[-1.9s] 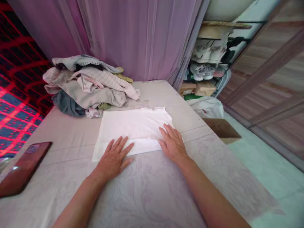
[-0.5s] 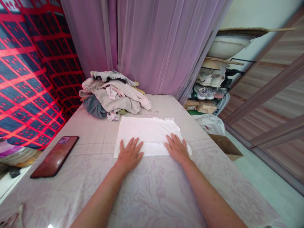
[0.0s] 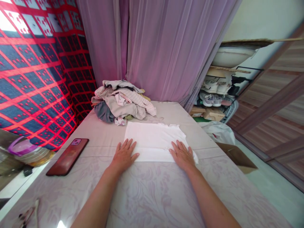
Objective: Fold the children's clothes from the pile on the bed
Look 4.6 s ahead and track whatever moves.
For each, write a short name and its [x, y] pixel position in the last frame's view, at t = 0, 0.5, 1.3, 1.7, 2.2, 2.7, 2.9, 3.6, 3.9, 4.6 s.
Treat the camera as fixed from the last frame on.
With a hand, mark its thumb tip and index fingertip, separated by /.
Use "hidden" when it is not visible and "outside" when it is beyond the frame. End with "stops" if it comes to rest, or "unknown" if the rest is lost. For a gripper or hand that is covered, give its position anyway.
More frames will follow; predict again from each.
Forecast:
left hand: [137, 153]/[136, 143] [125, 143]/[126, 139] [125, 144]/[123, 141] [125, 144]/[123, 141] [124, 145]/[122, 141] [126, 136]/[127, 135] [134, 130]/[134, 127] [131, 123]/[130, 124] [129, 123]/[131, 122] [127, 132]/[130, 132]
right hand: [171, 149]/[172, 143] [172, 150]/[172, 144] [172, 150]/[172, 144] [172, 150]/[172, 144] [172, 151]/[172, 145] [177, 143]/[175, 139] [181, 130]/[180, 128] [178, 129]/[176, 127] unknown

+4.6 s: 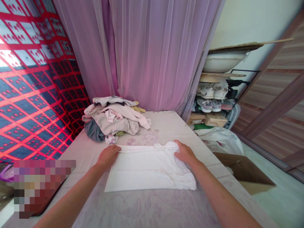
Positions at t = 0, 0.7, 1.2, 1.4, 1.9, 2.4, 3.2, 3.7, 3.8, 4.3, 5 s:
left hand: [117, 152]/[121, 151] [115, 157]/[121, 155] [121, 154]/[123, 156] [121, 156]/[123, 156] [122, 156]/[122, 157] [132, 158]/[133, 150] [132, 159]/[133, 151] [132, 159]/[132, 150] [132, 159]/[132, 150] [131, 159]/[133, 155] [131, 158]/[132, 153]
right hand: [178, 152]/[174, 143] [182, 154]/[176, 153] [181, 154]/[175, 152] [180, 156]/[174, 152] [180, 154]/[174, 153] [152, 157]/[150, 149] [159, 160]/[155, 159] [159, 158]/[154, 158] [160, 160]/[155, 159] [138, 151]/[141, 143] [145, 154]/[149, 146]

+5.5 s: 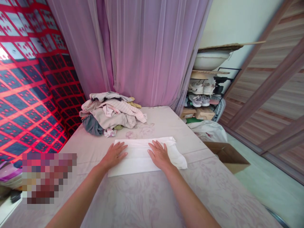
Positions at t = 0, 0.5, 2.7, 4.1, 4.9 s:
white children's shirt: [145, 156] [146, 155] [119, 152] [144, 151] [144, 154]
left hand: [126, 154]/[127, 147] [114, 149]/[111, 152] [93, 149]/[93, 150] [158, 161]/[157, 160] [126, 155]/[125, 151]
right hand: [150, 150]/[149, 144] [149, 157]/[145, 155] unknown

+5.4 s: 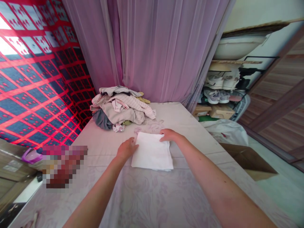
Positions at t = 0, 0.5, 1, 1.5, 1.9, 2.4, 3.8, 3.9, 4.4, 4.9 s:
white children's shirt: [152, 151] [153, 151] [153, 152] [145, 128] [148, 147] stops
left hand: [137, 145]/[135, 139] [138, 146]/[136, 147] [137, 152]/[136, 152] [137, 145]/[144, 142] [136, 157]/[138, 151] [142, 147]/[136, 137] [128, 152]/[130, 145] [127, 152]/[130, 146] [105, 147]/[109, 144] [111, 147]/[113, 144]
right hand: [161, 141]/[159, 136] [157, 135]/[152, 129] [146, 129]/[144, 131] [166, 134]/[161, 135] [170, 152]/[164, 152] [158, 135]/[158, 134] [145, 156]/[144, 144] [142, 161]/[142, 149] [134, 166]/[132, 156] [139, 171]/[138, 172]

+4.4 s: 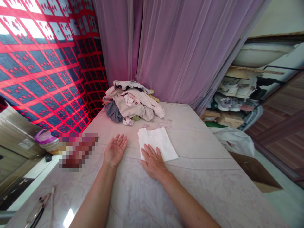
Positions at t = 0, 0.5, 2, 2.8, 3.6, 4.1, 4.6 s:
left hand: [116, 138]/[120, 135] [121, 139]/[124, 136] [124, 139]/[126, 137] [124, 139]/[126, 137] [141, 152]/[141, 151] [139, 164]/[143, 164] [137, 165]/[139, 167]
right hand: [142, 159]/[140, 150] [147, 165]/[145, 165] [144, 162]/[140, 162] [144, 167]/[140, 165] [177, 150]/[176, 149] [175, 152]/[175, 154] [176, 152]/[175, 154]

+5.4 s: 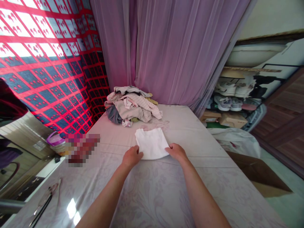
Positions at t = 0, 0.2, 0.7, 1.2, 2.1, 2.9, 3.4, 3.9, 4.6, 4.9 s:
white children's shirt: [152, 144] [153, 140] [177, 126] [181, 121] stops
pale lilac garment with dark trim: [130, 91] [130, 91] [130, 91] [130, 91] [130, 91] [130, 91] [130, 91] [130, 91] [131, 90] [141, 105]
left hand: [142, 154]/[139, 154] [143, 145]/[140, 141] [167, 117]/[167, 113] [171, 128]/[170, 125] [157, 125]/[158, 124] [149, 124]/[151, 124] [126, 94]/[124, 93] [126, 89]/[126, 88] [130, 91]/[128, 88] [140, 117]/[141, 119]
right hand: [166, 149]/[167, 150] [168, 144]/[169, 139] [194, 115]/[193, 113] [195, 130]/[194, 127] [175, 135]/[173, 133] [189, 133]/[188, 131] [186, 133]/[186, 131] stops

